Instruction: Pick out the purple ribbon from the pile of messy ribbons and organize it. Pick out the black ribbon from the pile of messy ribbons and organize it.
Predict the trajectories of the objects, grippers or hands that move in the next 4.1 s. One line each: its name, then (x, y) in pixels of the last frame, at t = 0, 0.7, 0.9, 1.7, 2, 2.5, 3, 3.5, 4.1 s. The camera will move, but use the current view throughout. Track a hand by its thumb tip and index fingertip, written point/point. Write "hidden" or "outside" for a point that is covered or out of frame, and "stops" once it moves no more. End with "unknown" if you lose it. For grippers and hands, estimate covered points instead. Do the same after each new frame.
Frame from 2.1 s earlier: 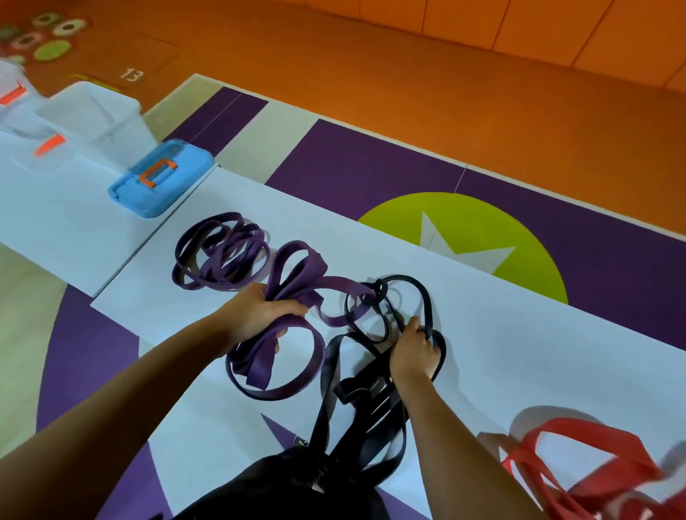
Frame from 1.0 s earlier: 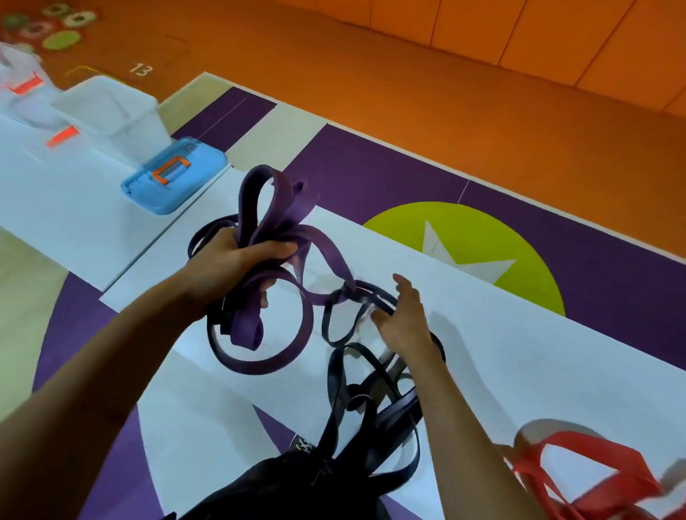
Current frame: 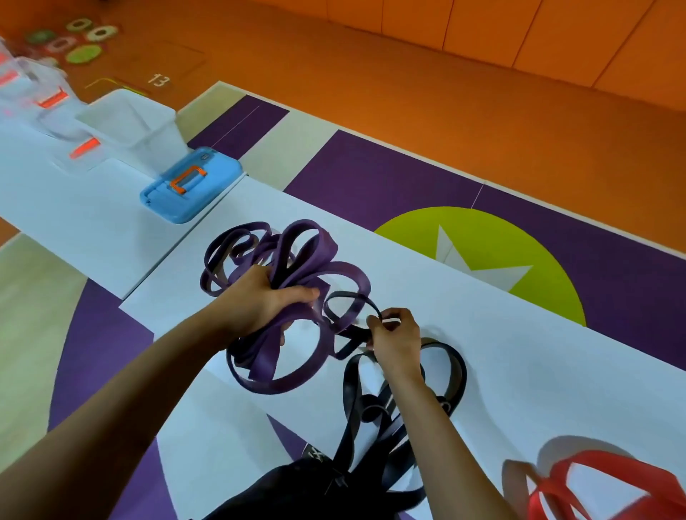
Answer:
wide purple ribbon: (287, 306) (296, 351) (314, 361) (278, 280) (246, 215) (248, 251) (226, 236) (246, 254) (246, 254)
wide black ribbon: (388, 429) (388, 429) (388, 429) (388, 429) (388, 429) (388, 429) (388, 429) (404, 442) (391, 440)
thin black ribbon: (359, 327) (408, 350) (393, 341) (372, 342) stops
left hand: (318, 292)/(309, 303) (333, 349)/(329, 347) (339, 379)/(334, 372) (292, 279)/(288, 269) (230, 215)/(219, 204) (236, 279)/(225, 243) (246, 282)/(235, 252) (363, 424)/(373, 377) (337, 405)/(354, 396)
right hand: (374, 317)/(381, 317) (344, 302)/(333, 296) (316, 324)/(329, 332) (334, 282)/(329, 273) (255, 229)/(247, 201) (289, 265)/(297, 252) (299, 285)/(305, 265) (427, 389)/(447, 385) (436, 414)/(432, 418)

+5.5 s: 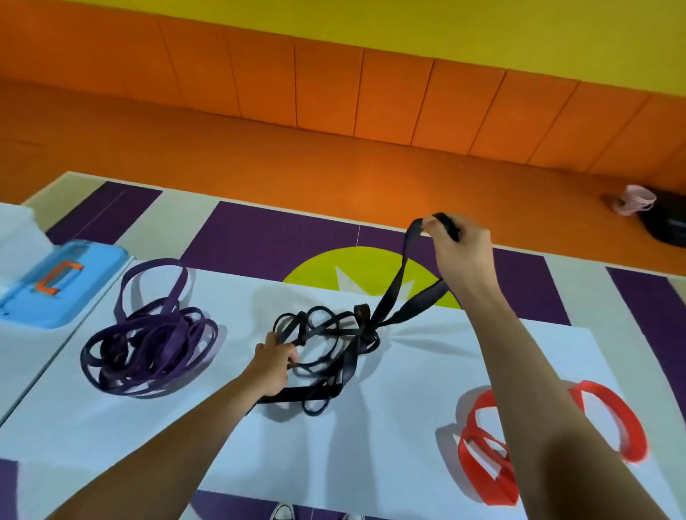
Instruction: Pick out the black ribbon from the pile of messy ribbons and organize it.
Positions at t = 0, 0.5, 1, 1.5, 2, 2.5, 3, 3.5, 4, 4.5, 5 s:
wide black ribbon: (381, 313) (398, 282) (356, 349) (357, 320) (393, 315) (400, 275) (380, 283) (383, 284) (409, 314) (441, 337) (401, 345)
thin black ribbon: (311, 343) (317, 357) (317, 357) (317, 357) (317, 357) (317, 357) (317, 357) (317, 357) (317, 357) (324, 369) (342, 378)
left hand: (278, 373)/(295, 360) (380, 367)/(374, 326) (383, 305)/(378, 313) (380, 265)/(382, 277) (344, 370)/(345, 365) (379, 364)/(376, 316) (367, 277)/(354, 287) (391, 228)/(406, 234) (338, 289)/(348, 303) (362, 398)/(372, 397) (342, 293)/(352, 307)
right hand: (431, 217)/(437, 241) (405, 209)/(383, 218) (428, 259)/(406, 295) (381, 298)/(376, 305) (403, 278)/(401, 294) (395, 216)/(385, 228) (412, 260)/(425, 301) (375, 278)/(358, 265) (389, 336)/(383, 327) (429, 352)/(420, 341) (415, 362)/(408, 355)

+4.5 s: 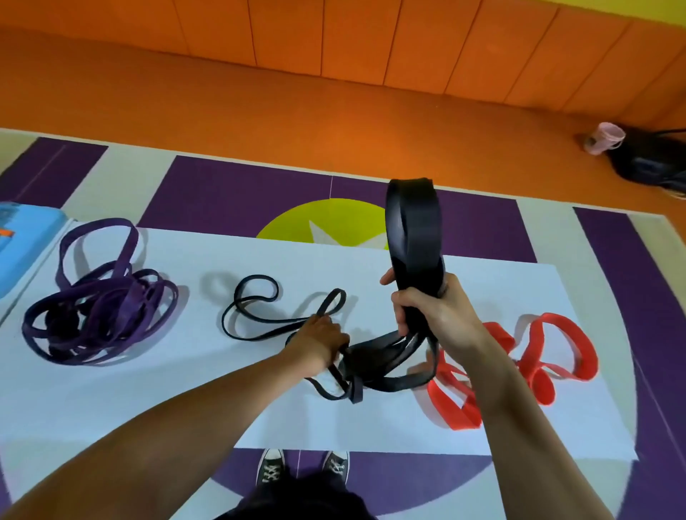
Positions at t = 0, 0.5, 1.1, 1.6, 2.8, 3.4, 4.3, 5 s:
wide black ribbon: (413, 284) (375, 297) (372, 285) (346, 312) (412, 221) (346, 287) (343, 330) (298, 336)
thin black ribbon: (287, 322) (297, 329) (262, 299) (262, 299) (267, 338) (263, 331) (270, 348) (192, 412)
left hand: (334, 349)/(344, 347) (301, 241)/(312, 255) (298, 320)/(308, 332) (289, 259)/(305, 264) (254, 338)/(261, 334) (263, 331)/(222, 306) (245, 354)/(240, 349) (159, 403)/(156, 383)
right hand: (394, 297)/(386, 287) (383, 309)/(376, 303) (350, 287)/(351, 283) (339, 330)/(340, 325) (404, 202)/(407, 193) (338, 281)/(349, 264) (336, 347)/(346, 321) (295, 345)/(302, 328)

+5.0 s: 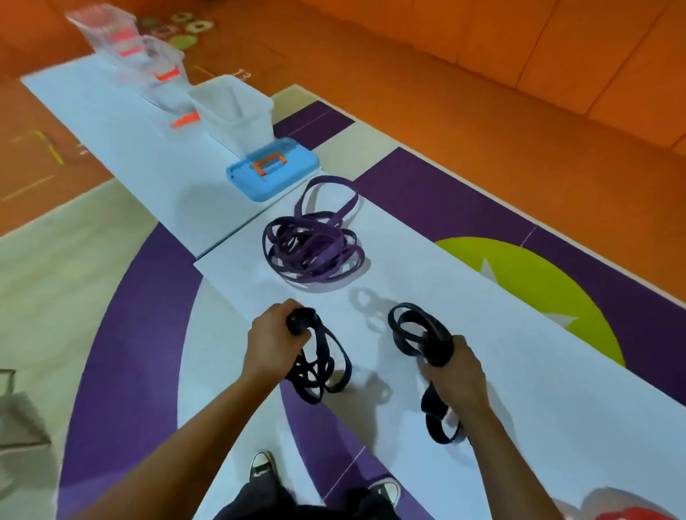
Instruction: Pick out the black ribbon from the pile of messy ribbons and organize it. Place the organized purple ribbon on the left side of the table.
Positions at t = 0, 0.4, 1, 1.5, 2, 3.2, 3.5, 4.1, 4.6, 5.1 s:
wide black ribbon: (431, 354) (254, 280) (25, 201) outside outside outside (16, 18) outside outside outside
thin black ribbon: (316, 356) (158, 309) outside outside outside outside (16, 44) outside outside outside
left hand: (300, 332)/(307, 315) (148, 291)/(149, 271) outside outside outside (3, 27)/(1, 23) (25, 50)/(28, 46) (13, 37)/(20, 36) (4, 37)/(11, 38) outside
right hand: (423, 361)/(439, 349) (283, 290)/(294, 268) (60, 213)/(70, 194) outside outside (19, 24)/(32, 21) (30, 40)/(56, 39) (30, 39)/(43, 35) (20, 36)/(31, 32) outside/(13, 37)

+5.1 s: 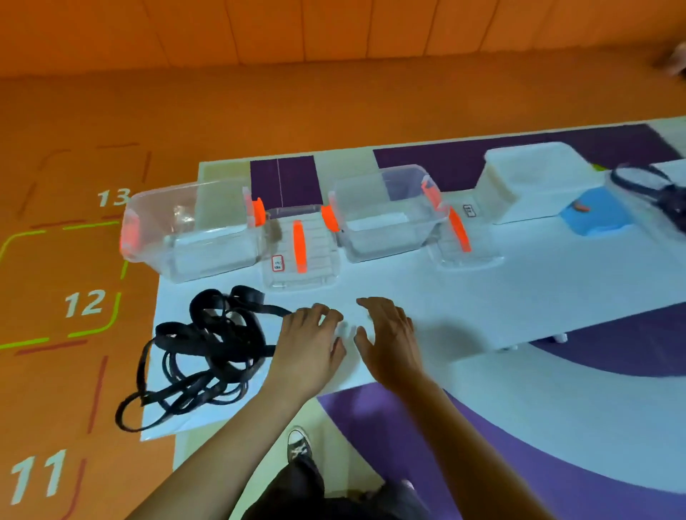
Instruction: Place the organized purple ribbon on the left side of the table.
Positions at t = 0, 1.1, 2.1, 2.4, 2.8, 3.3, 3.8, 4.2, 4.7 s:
wide purple ribbon: (659, 193) (659, 193) (659, 193) (659, 193) (673, 238) (674, 253) (681, 249) (674, 260) (671, 264)
left hand: (334, 344)/(335, 329) outside outside outside outside outside outside outside outside
right hand: (362, 333)/(360, 305) outside outside outside outside outside outside outside outside

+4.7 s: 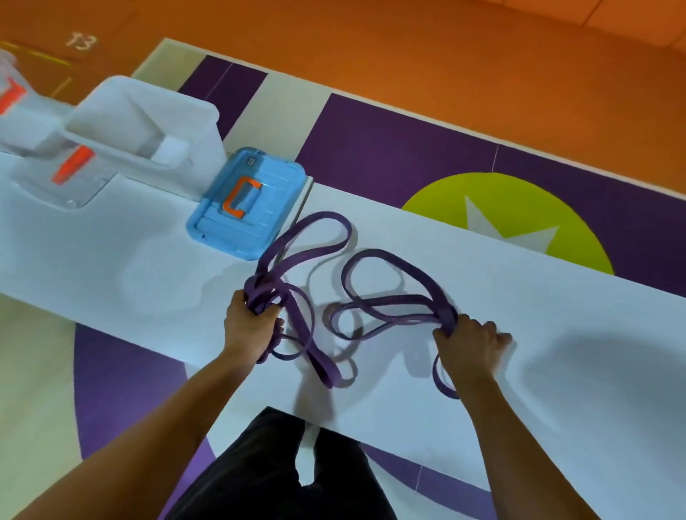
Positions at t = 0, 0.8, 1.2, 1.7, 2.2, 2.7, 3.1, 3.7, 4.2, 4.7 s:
wide purple ribbon: (281, 298) (319, 306) (307, 313) (231, 297) (46, 322) outside outside outside outside outside
thin purple ribbon: (407, 309) (401, 316) (396, 327) (351, 276) (146, 251) outside outside outside outside outside
left hand: (278, 306)/(266, 301) (327, 338)/(309, 332) (300, 345)/(294, 337) (212, 332)/(203, 303) outside outside outside outside outside outside
right hand: (445, 331)/(458, 340) (407, 344)/(412, 305) (400, 354)/(408, 337) (346, 288)/(360, 273) (145, 262)/(162, 252) outside outside outside outside outside

